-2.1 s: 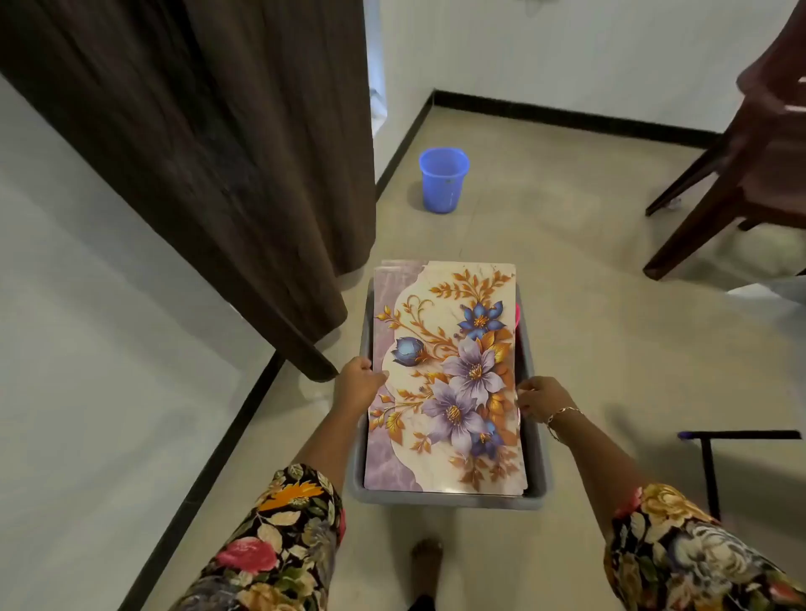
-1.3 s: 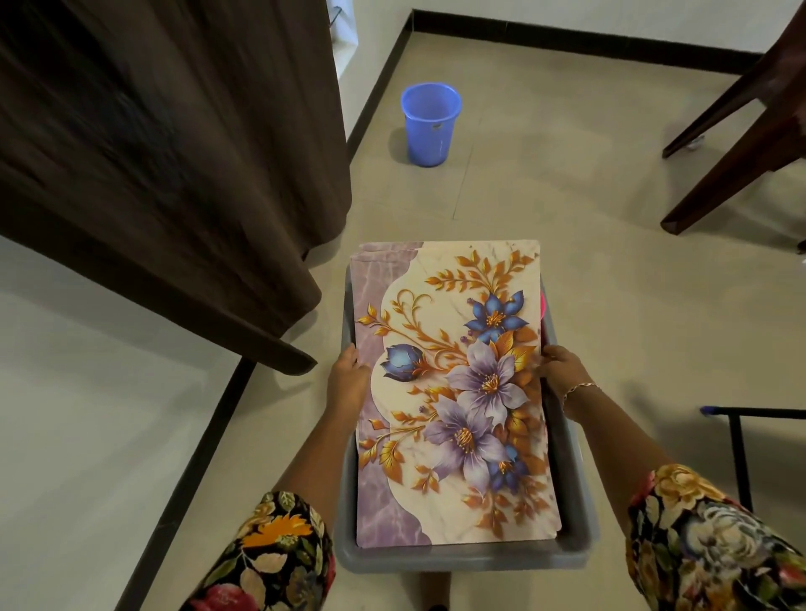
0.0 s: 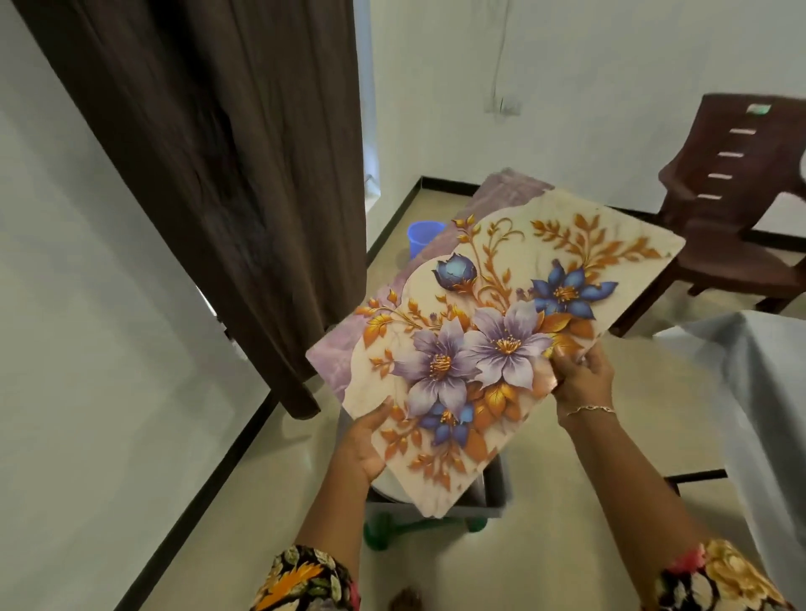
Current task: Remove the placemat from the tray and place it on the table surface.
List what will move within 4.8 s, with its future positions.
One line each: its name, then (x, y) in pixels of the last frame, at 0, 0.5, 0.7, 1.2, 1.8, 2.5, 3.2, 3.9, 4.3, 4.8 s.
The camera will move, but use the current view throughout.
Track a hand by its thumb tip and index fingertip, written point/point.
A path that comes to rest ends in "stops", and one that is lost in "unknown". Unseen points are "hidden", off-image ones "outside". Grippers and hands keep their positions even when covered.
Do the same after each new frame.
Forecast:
floral placemat: (476, 330) (525, 326) (579, 319) outside outside outside outside outside outside outside
left hand: (396, 403)/(397, 399) (398, 387)/(402, 366) (409, 362)/(412, 339) (631, 415)/(620, 370) outside outside outside outside outside outside
right hand: (543, 343)/(565, 328) (716, 382)/(716, 363) outside outside unknown

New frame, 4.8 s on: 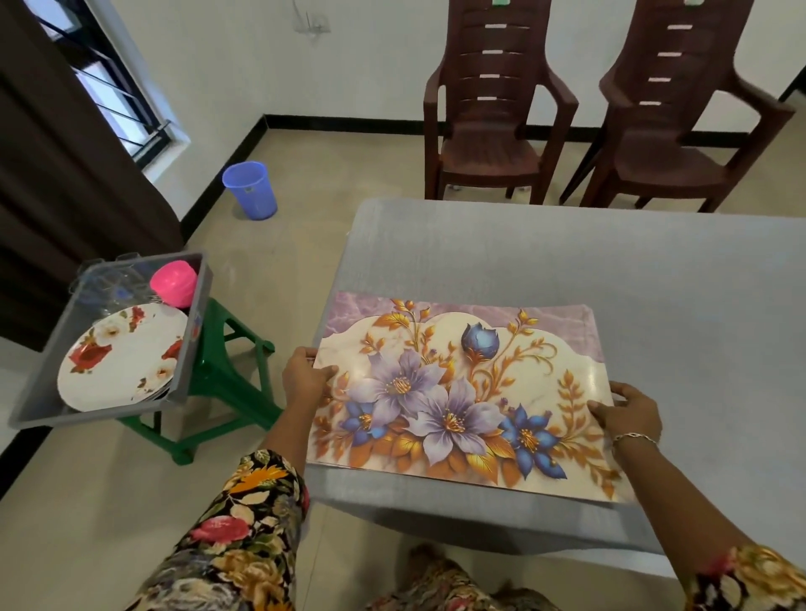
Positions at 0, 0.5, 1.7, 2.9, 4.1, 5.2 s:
floral placemat: (463, 388) (469, 393) (557, 392) outside outside (754, 363)
left hand: (335, 369)/(318, 359) (339, 368)/(316, 358) (424, 333)/(422, 313) (772, 379)/(750, 362) outside (627, 483)/(560, 454)
right hand: (585, 403)/(601, 389) (591, 399)/(609, 394) (747, 422)/(753, 410) outside outside (732, 421)/(712, 415)

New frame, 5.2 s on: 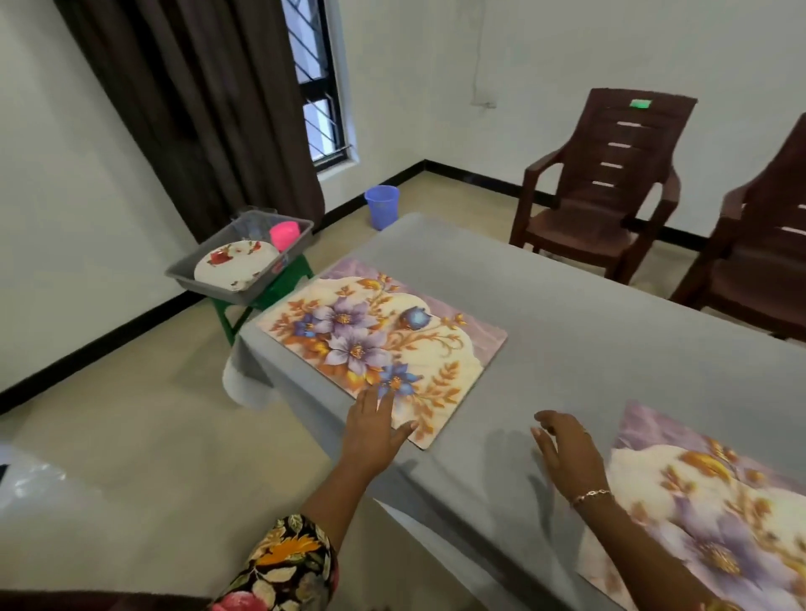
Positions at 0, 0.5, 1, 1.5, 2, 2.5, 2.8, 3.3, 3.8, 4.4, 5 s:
floral placemat: (382, 343) (400, 365) (412, 383) (427, 388) (429, 389) (430, 388) (435, 388) (447, 371) (459, 323) (395, 322) (344, 258)
left hand: (417, 416)/(392, 384) (350, 348)/(338, 330) (328, 314)/(314, 299) (322, 298)/(308, 296) (324, 306)/(311, 291) (325, 306)/(312, 289) (327, 308)/(311, 290) (329, 288)/(317, 292) (305, 270)/(312, 260) (236, 274)/(244, 267) (143, 191)/(192, 207)
right hand: (532, 424)/(535, 428) (469, 368)/(478, 379) (473, 370)/(483, 375) (479, 372)/(489, 381) (473, 376)/(485, 378) (479, 381)/(479, 370) (493, 354)/(497, 369) (446, 336)/(468, 341) (447, 334)/(443, 329) (367, 304)/(398, 311) (309, 243)/(305, 232)

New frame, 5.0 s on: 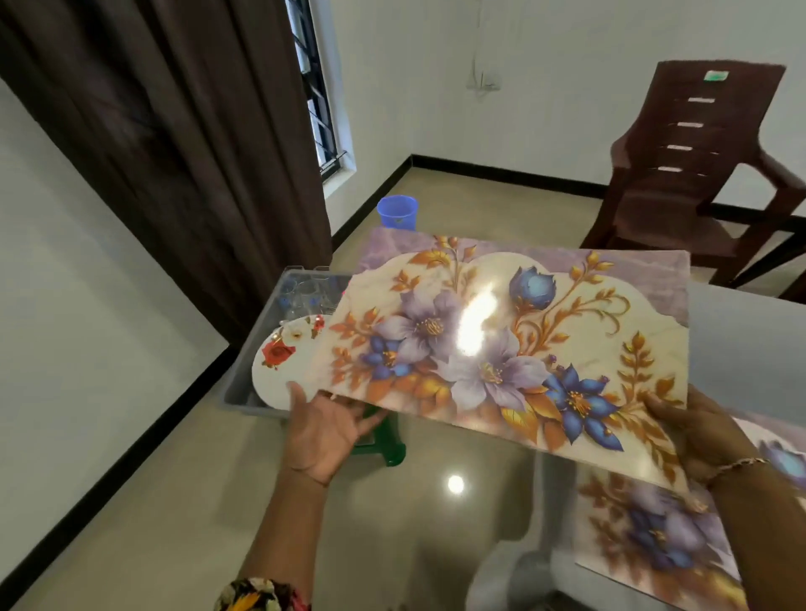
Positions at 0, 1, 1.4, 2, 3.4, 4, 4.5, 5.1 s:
floral placemat: (510, 343) (569, 231) (639, 223) (675, 173) outside (775, 304) (773, 320) (778, 325)
left hand: (313, 369)/(359, 352) (517, 250)/(524, 241) (579, 234)/(591, 224) (628, 183)/(640, 182) outside outside outside outside
right hand: (637, 398)/(632, 382) (647, 310)/(656, 305) (695, 313)/(705, 302) (664, 201)/(689, 237) (696, 261)/(708, 271) (644, 275)/(644, 286) (644, 288)/(637, 294) (651, 289)/(636, 298)

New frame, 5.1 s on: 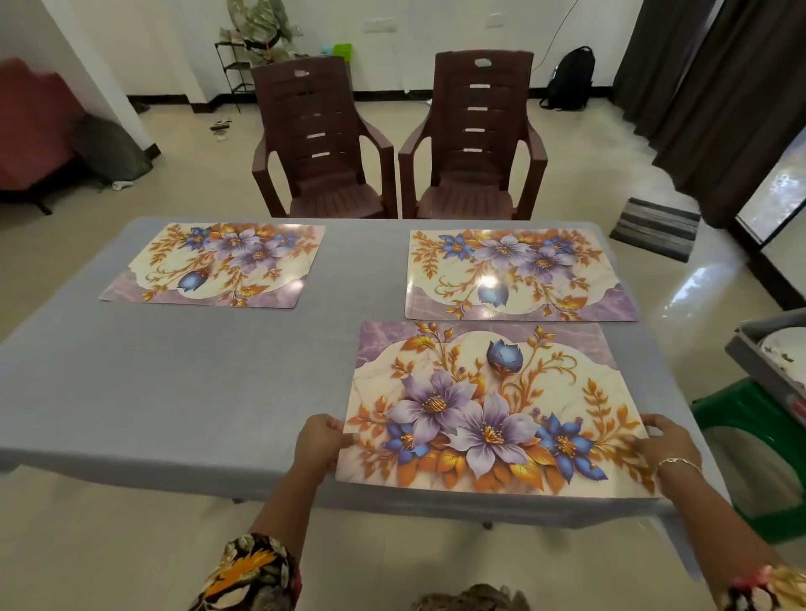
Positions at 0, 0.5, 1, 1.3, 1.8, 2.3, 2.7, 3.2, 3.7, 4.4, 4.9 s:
floral placemat: (494, 403) (493, 402) (493, 405) (493, 404) (484, 402) (473, 402) (469, 399) (403, 386) (262, 399) (161, 378) (138, 378)
left hand: (355, 435)/(344, 437) (355, 435)/(345, 438) (353, 431)/(345, 437) (360, 426)/(347, 431) (351, 427)/(341, 432) (340, 424)/(332, 429) (330, 410)/(322, 414) (237, 418)/(239, 413) (48, 458)/(46, 462) outside outside
right hand: (629, 433)/(634, 424) (628, 431)/(638, 426) (628, 436)/(637, 432) (626, 435)/(637, 433) (613, 432)/(632, 428) (602, 433)/(629, 426) (595, 430)/(619, 418) (518, 398)/(536, 392) (368, 385)/(377, 370) (241, 366)/(246, 354) (200, 370)/(220, 358)

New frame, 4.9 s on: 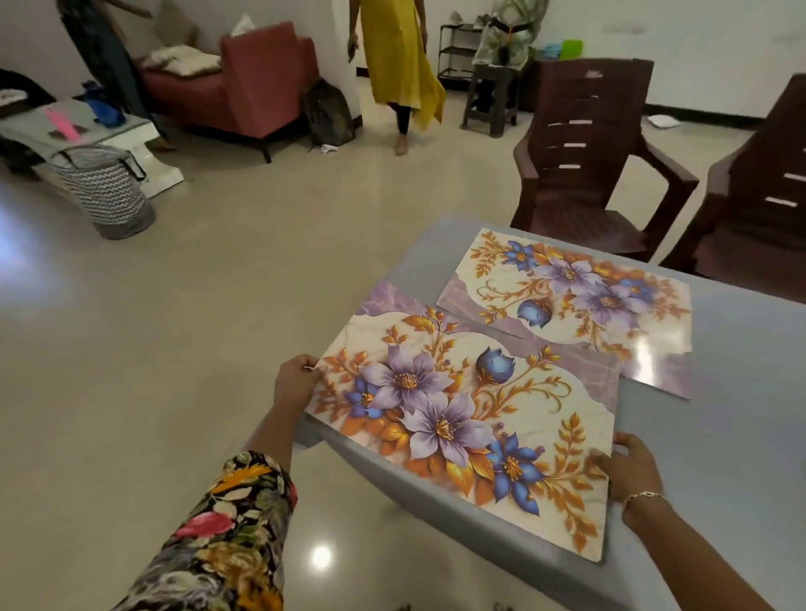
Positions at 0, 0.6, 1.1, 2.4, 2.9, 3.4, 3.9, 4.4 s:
floral placemat: (463, 409) (472, 411) (460, 404) (455, 399) (501, 380) stops
left hand: (319, 375)/(324, 374) (328, 380)/(325, 360) (390, 422)/(387, 370) (450, 421)/(443, 378) (735, 589)/(719, 523) outside outside outside
right hand: (595, 456)/(607, 442) (581, 470)/(608, 457) (527, 478)/(554, 430) (569, 542)/(600, 506) outside outside outside outside

